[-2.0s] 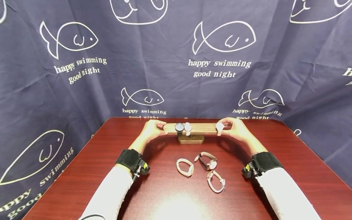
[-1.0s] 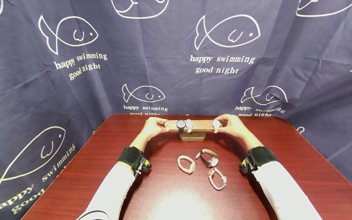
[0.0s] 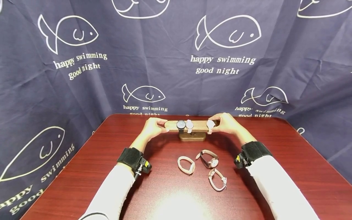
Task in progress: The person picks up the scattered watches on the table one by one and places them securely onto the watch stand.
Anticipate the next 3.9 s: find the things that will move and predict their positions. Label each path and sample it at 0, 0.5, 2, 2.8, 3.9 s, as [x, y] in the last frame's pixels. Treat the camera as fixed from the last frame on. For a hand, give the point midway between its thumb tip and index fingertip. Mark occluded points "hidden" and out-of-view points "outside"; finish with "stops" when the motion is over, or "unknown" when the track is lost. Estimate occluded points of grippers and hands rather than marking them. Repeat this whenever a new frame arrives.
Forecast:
white watch with white strap: [211, 125] [203, 125] [198, 125] stops
left hand: [165, 126] [166, 126] [165, 127] [186, 159] [187, 166]
right hand: [208, 128] [201, 127] [210, 126] [218, 135] [213, 139]

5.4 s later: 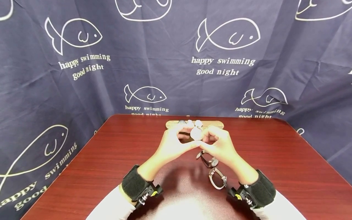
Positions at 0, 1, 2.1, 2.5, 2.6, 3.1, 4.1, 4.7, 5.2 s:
white watch with cream strap: [196, 134] [175, 124] [166, 124] [167, 124] [168, 124] [170, 125] [174, 125] stops
left hand: [195, 136] [175, 124] [164, 125] [166, 126] [167, 126] [169, 126] stops
right hand: [200, 144] [215, 124] [220, 126] stops

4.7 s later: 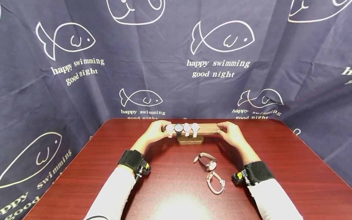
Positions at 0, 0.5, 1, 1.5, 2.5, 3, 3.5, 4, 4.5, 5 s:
watch with dark leather strap: [207, 163] [207, 163] [207, 163] [207, 163] [204, 147] [200, 147] [196, 138] [193, 134] [196, 136] [218, 119]
left hand: [169, 130] [167, 128] [174, 139] [177, 146] [188, 143] [195, 150] [196, 140] [192, 137] [195, 139] [171, 120]
right hand: [218, 129] [218, 129] [213, 151] [211, 165] [204, 147] [199, 143] [197, 135] [196, 136] [197, 137] [219, 121]

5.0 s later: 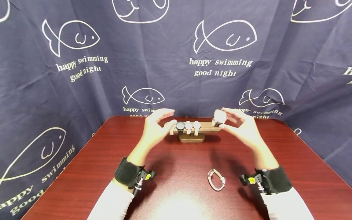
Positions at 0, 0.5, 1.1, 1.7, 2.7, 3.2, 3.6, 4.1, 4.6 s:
watch with dark leather strap: [219, 117] [230, 121] [223, 125] [219, 125] [213, 126] [207, 126] stops
left hand: [173, 117] [157, 120] [160, 126] [161, 127] [162, 127] [162, 127] [162, 127] [160, 125] [167, 125]
right hand: [220, 119] [230, 121] [224, 126] [219, 126] [212, 128] [207, 127] [205, 128] [210, 126] [212, 145]

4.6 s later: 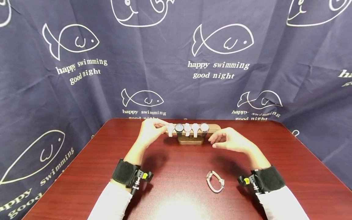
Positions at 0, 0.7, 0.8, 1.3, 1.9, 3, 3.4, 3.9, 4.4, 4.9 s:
small watch with thin pale strap: [216, 182] [215, 182] [215, 181] [207, 168] [201, 146] [194, 132] [196, 134] [202, 131] [213, 124] [221, 123]
left hand: [166, 126] [173, 130] [173, 131] [182, 137] [194, 142] [190, 139] [191, 141] [188, 137] [173, 129] [166, 129]
right hand: [210, 147] [211, 175] [211, 174] [205, 160] [199, 138] [191, 137] [192, 136] [199, 132] [211, 125] [220, 123]

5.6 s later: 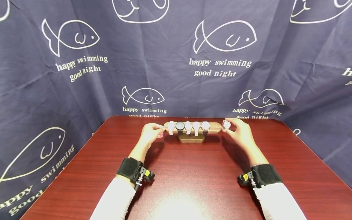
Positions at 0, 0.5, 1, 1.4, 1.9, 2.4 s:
small watch with thin pale strap: [226, 125] [223, 126] [219, 126] [215, 126] [214, 126] hidden
right hand: [225, 125] [222, 126] [217, 128] [213, 128] [211, 128] unknown

